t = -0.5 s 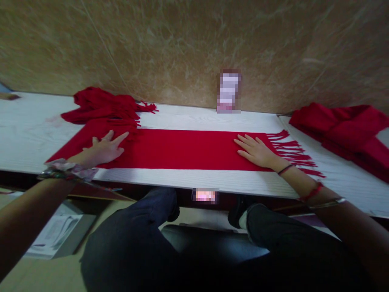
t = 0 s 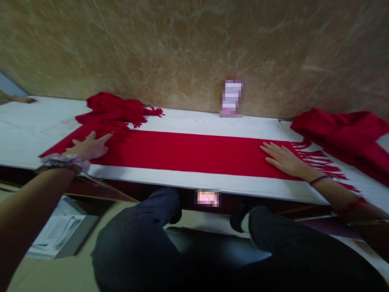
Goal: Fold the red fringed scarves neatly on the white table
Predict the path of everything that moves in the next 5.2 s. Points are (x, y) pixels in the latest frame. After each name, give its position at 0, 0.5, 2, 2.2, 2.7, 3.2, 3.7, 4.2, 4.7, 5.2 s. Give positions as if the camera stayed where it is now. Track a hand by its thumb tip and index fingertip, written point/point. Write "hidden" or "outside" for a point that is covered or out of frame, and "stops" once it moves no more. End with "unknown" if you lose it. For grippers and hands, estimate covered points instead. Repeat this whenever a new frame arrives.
red fringed scarf: (173, 152) (169, 150) (175, 146) (173, 146) (179, 148) (176, 144) (176, 144) (173, 144) (170, 144) (168, 147)
right hand: (263, 158)/(255, 146) (252, 150)/(245, 138) (274, 145)/(272, 138) (286, 140)/(285, 135) (240, 160)/(235, 149) (261, 152)/(258, 142) (274, 143)/(273, 136) unknown

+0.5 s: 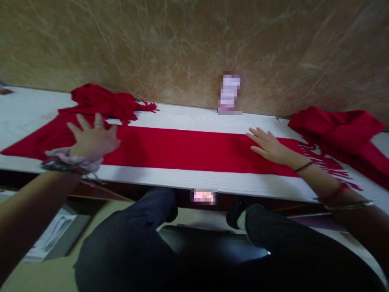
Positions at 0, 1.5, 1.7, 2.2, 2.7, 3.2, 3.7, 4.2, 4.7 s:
red fringed scarf: (164, 148) (170, 144) (168, 144) (175, 146) (171, 142) (172, 142) (168, 142) (164, 142) (163, 145)
right hand: (249, 150)/(243, 137) (272, 144)/(269, 137) (284, 139)/(282, 134) (238, 159)/(232, 148) (258, 152)/(255, 141) (271, 142)/(270, 135) unknown

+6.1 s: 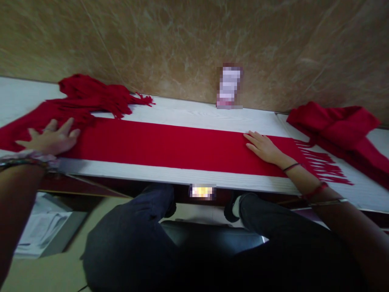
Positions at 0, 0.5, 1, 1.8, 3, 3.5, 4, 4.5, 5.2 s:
red fringed scarf: (158, 145) (163, 147) (167, 147) (168, 148) (168, 149) (169, 147) (172, 147) (175, 138) (172, 152)
left hand: (80, 127)/(71, 119) (162, 130)/(158, 120) (174, 135)/(171, 126) (182, 129)/(182, 122) (184, 131)/(186, 125) (186, 132)/(186, 125) (181, 130)/(179, 128) (167, 119)/(167, 118) (167, 146)/(166, 137)
right hand: (247, 145)/(243, 135) (233, 146)/(228, 135) (286, 141)/(281, 134) (267, 137)/(261, 132) (274, 141)/(273, 134) (256, 137)/(251, 132) (260, 137)/(258, 136) (278, 125)/(273, 126) (287, 155)/(279, 152)

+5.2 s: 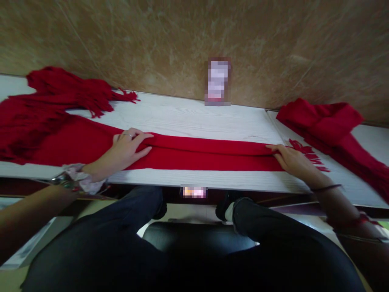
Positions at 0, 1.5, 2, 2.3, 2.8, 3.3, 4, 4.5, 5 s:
red fringed scarf: (155, 152) (155, 138) (158, 138) (159, 140) (158, 144) (156, 146) (152, 143) stops
left hand: (150, 145)/(150, 135) (145, 132)/(148, 121) (158, 134)/(167, 125) (166, 128)/(171, 118) (158, 134)/(166, 130) (157, 146)/(168, 147) (198, 147)/(204, 138) (204, 157)/(209, 145) (213, 154)/(216, 142)
right hand: (275, 153)/(267, 150) (283, 155)/(265, 147) (278, 160)/(262, 145) (251, 152)/(238, 146) (259, 144)/(246, 136) (261, 152)/(247, 145) (231, 157)/(221, 143) (261, 152)/(256, 140) (243, 145)/(239, 134)

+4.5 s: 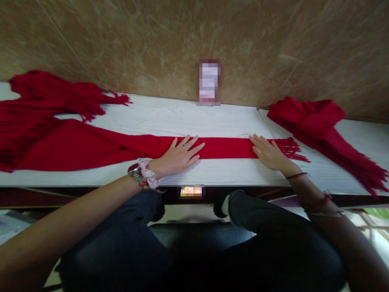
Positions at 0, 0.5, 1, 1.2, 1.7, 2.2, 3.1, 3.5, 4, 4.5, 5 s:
left hand: (199, 157)/(204, 145) (207, 153)/(210, 141) (211, 159)/(213, 144) (204, 153)/(212, 149) (203, 155)/(212, 148) (203, 153)/(212, 144) (208, 154)/(213, 142) (212, 156)/(217, 144) (212, 156)/(217, 146) (209, 157)/(216, 147) (215, 148)/(219, 137)
right hand: (253, 149)/(248, 138) (236, 143)/(232, 132) (270, 142)/(266, 135) (251, 149)/(244, 138) (255, 153)/(240, 147) (260, 149)/(242, 142) (232, 148)/(227, 138) (263, 152)/(253, 144) (268, 153)/(254, 147) (272, 156)/(254, 150) (236, 141)/(234, 129)

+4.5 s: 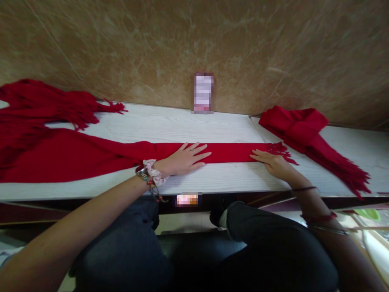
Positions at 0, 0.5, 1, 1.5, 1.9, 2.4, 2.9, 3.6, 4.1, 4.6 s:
left hand: (205, 164)/(211, 154) (210, 155)/(214, 144) (209, 157)/(212, 146) (210, 156)/(212, 146) (210, 157)/(212, 146) (196, 158)/(200, 147) (188, 159)/(190, 147) (185, 159)/(185, 144) stops
right hand: (265, 162)/(248, 156) (231, 148)/(228, 136) (267, 148)/(265, 142) (231, 152)/(228, 142) (260, 145)/(259, 138) (229, 152)/(224, 142) (200, 154)/(195, 143) (192, 153)/(187, 142) (240, 142)/(236, 136) (202, 155)/(196, 145)

